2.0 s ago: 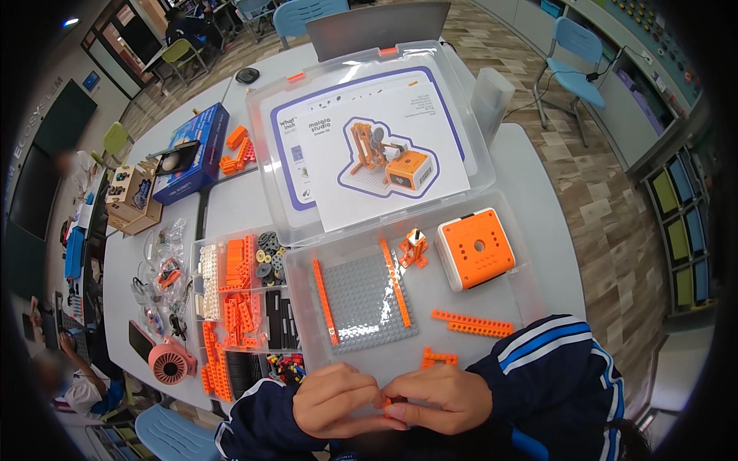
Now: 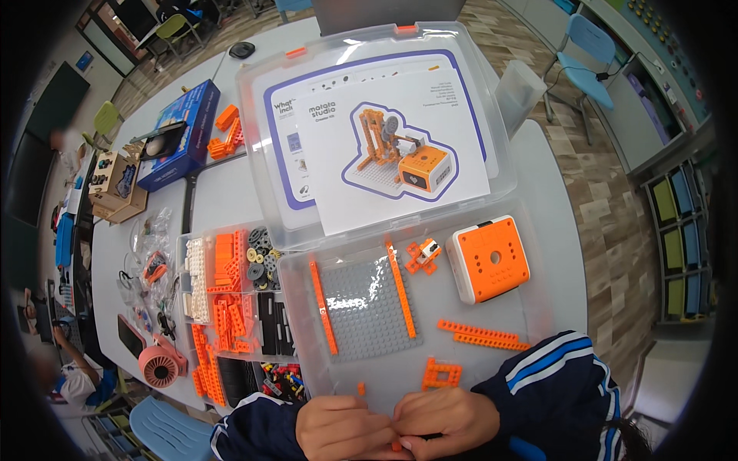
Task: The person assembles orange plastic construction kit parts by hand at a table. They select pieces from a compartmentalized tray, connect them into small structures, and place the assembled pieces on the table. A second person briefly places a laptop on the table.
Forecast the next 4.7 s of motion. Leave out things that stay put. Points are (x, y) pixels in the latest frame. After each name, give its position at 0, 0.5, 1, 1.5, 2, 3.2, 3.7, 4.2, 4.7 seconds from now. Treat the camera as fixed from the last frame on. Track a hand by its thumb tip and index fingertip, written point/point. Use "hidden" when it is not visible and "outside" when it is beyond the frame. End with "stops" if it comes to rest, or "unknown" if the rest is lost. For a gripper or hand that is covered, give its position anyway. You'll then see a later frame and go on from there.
short orange plate: (395, 445) (395, 445) (395, 443) (385, 399) (389, 381) hidden hidden (397, 384) hidden
orange rectangular brick frame: (442, 375) (442, 375) (442, 375) (442, 370) (443, 366) (498, 332) (477, 308) (474, 300) (496, 294)
left hand: (401, 441)/(398, 424) (403, 439)/(396, 423) (401, 438)/(394, 426) (386, 402)/(387, 381) (382, 385)/(394, 374) (380, 387)/(391, 377) (378, 390)/(384, 382) (395, 390)/(401, 379) (388, 387)/(392, 381)
right hand: (405, 443)/(411, 438) (404, 442)/(411, 439) (399, 445)/(396, 436) (403, 395)/(374, 384) (461, 379)/(460, 355) (501, 367)/(502, 325) (506, 333)/(469, 298) (520, 295)/(461, 309) (525, 287)/(478, 291)

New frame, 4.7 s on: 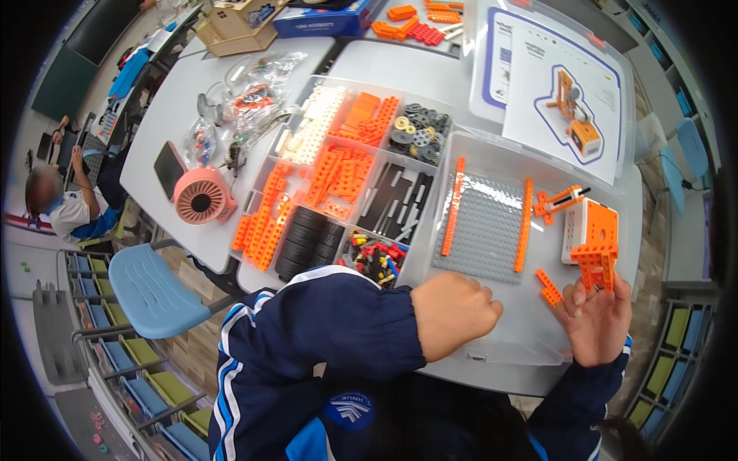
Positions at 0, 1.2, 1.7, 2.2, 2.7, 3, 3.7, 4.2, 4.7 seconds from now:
orange rectangular brick frame: (596, 265) (578, 268) (561, 260) (550, 253) (549, 262) (544, 270) (546, 272) (541, 300) (540, 325)
small orange connecting plate: hidden (337, 210) (546, 278) (540, 274) hidden hidden hidden hidden hidden
left hand: (463, 320)/(473, 313) (320, 205)/(331, 199) (526, 292)/(532, 274) (538, 281)/(539, 263) (542, 294)/(539, 223) (536, 299)/(542, 264) (528, 311)/(541, 274) (527, 324)/(542, 291) (518, 330)/(541, 297)
right hand: (619, 268)/(588, 254) (608, 276)/(570, 262) (584, 259)/(540, 261) (567, 257)/(529, 250) (564, 290)/(534, 245) (562, 295)/(538, 246) (559, 298)/(567, 253) (546, 309)/(551, 279) (540, 320)/(555, 292)

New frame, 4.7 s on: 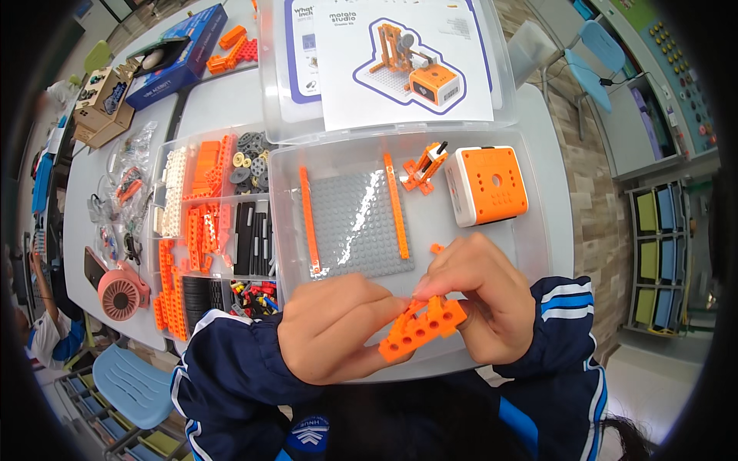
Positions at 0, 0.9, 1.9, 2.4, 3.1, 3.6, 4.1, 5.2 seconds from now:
orange rectangular brick frame: (422, 326) (424, 313) (415, 313) (427, 353) (375, 298) (489, 268) (453, 126) (457, 140)
left hand: (406, 332)/(407, 299) (406, 338)/(410, 299) (411, 351)/(413, 319) (405, 348)/(403, 320) (372, 313)/(405, 300) (402, 289)/(418, 279) (408, 297)/(424, 285) (409, 316)/(425, 299)
right hand: (429, 315)/(422, 289) (420, 323)/(423, 286) (418, 353)/(398, 310) (413, 350)/(407, 319) (423, 344)/(436, 282) (497, 279)/(495, 231) (448, 140)/(461, 108) (443, 156)/(456, 111)

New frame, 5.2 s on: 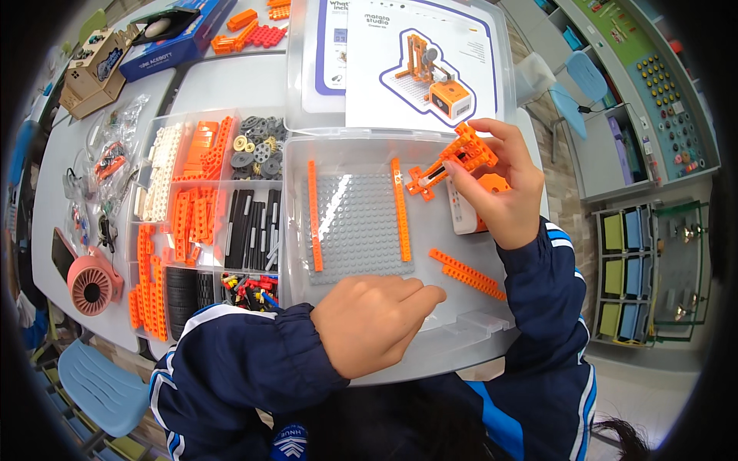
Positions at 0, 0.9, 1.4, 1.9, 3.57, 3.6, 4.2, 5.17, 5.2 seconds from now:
orange rectangular brick frame: (468, 151) (460, 154) (460, 152) (462, 152) (459, 155) (460, 154) (456, 157) (450, 166) (450, 167)
left hand: (416, 314)/(433, 298) (410, 318)/(430, 298) (407, 320)/(429, 299) (407, 320)/(428, 300) (408, 317)/(428, 300) (408, 317)/(429, 300) (406, 317)/(427, 302) (398, 327)/(423, 304) (398, 327)/(423, 304)
right hand: (453, 164)/(471, 125) (445, 177)/(453, 145) (440, 172)/(456, 156) (441, 173)/(459, 158) (437, 176)/(450, 141) (436, 176)/(450, 140) (432, 188)/(445, 135) (440, 202)/(437, 152) (439, 203)/(436, 152)

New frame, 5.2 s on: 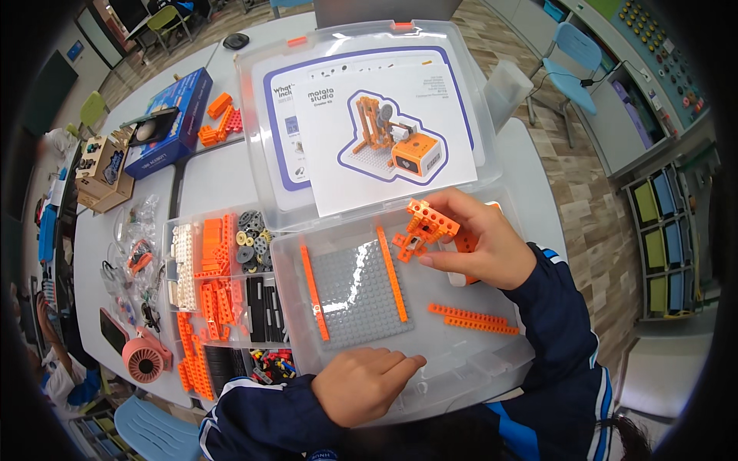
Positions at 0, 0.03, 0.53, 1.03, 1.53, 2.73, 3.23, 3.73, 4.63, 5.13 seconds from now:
orange rectangular brick frame: (430, 224) (430, 224) (426, 220) (431, 224) (432, 226) (434, 235) stops
right hand: (425, 262)/(416, 211) (424, 263)/(415, 212) (421, 258)/(415, 209) (429, 256)/(414, 213) (427, 260)/(417, 213) (431, 253)/(423, 214) (436, 259)/(423, 226) stops

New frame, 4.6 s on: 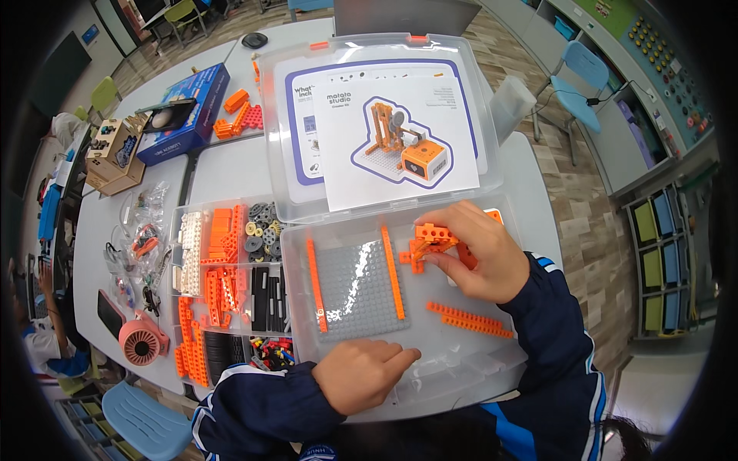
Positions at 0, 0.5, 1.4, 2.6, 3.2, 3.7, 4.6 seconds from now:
orange rectangular brick frame: (434, 239) (435, 239) (430, 238) (454, 211) (459, 222) (448, 292) (434, 330)
orange tower with black axle: (415, 258) (415, 258) (424, 259) (429, 270) (421, 283) (411, 332) (409, 365)
left hand: (393, 371)/(414, 353) (393, 372)/(413, 353) (386, 373)/(410, 353) (387, 371)/(409, 354) (393, 365)/(411, 350) (407, 352)/(401, 312) (414, 385)/(405, 368)
right hand: (434, 257)/(424, 223) (433, 259)/(425, 223) (433, 254)/(415, 206) (440, 249)/(434, 172) (442, 259)/(440, 177) (442, 324)/(417, 248) (424, 362)/(400, 292)

